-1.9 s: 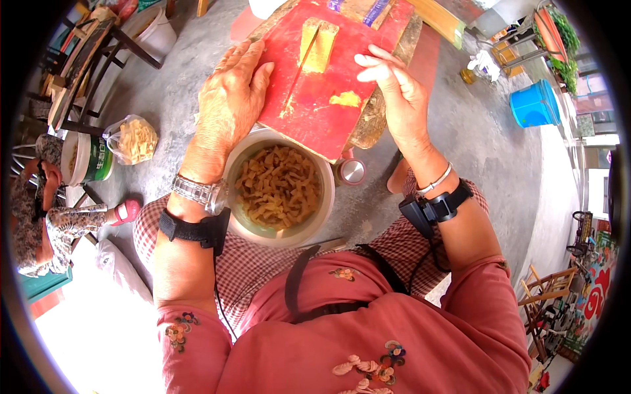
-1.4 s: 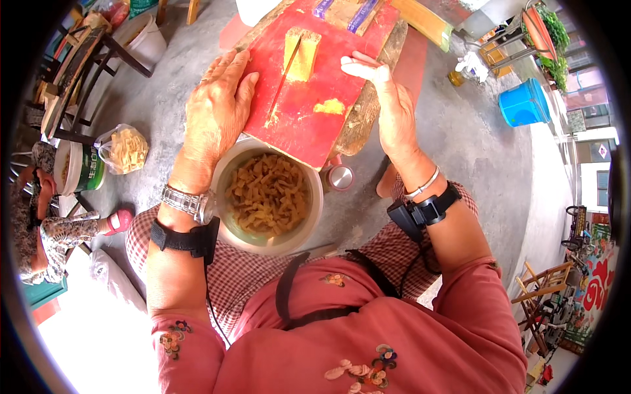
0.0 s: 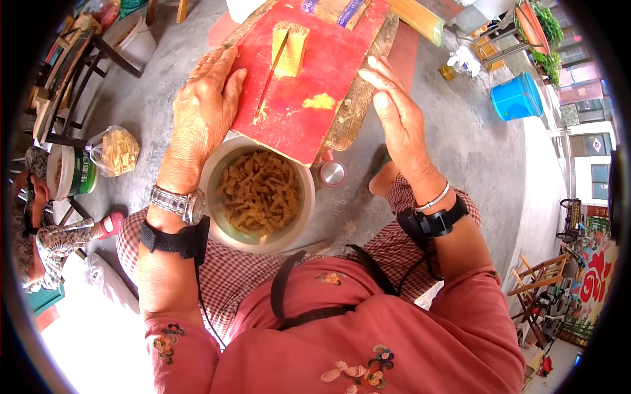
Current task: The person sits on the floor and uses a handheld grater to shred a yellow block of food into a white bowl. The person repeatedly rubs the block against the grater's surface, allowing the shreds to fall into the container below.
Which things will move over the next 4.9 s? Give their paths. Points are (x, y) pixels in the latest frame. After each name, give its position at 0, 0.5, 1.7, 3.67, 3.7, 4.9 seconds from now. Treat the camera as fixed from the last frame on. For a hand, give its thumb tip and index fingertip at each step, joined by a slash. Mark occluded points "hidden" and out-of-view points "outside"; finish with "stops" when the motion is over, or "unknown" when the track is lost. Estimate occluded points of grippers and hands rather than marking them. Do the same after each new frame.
right hand: (379, 93)/(364, 71) (408, 75)/(381, 72) (342, 172)/(338, 159) (339, 195)/(347, 182) (339, 195)/(347, 182) (340, 189)/(343, 174)

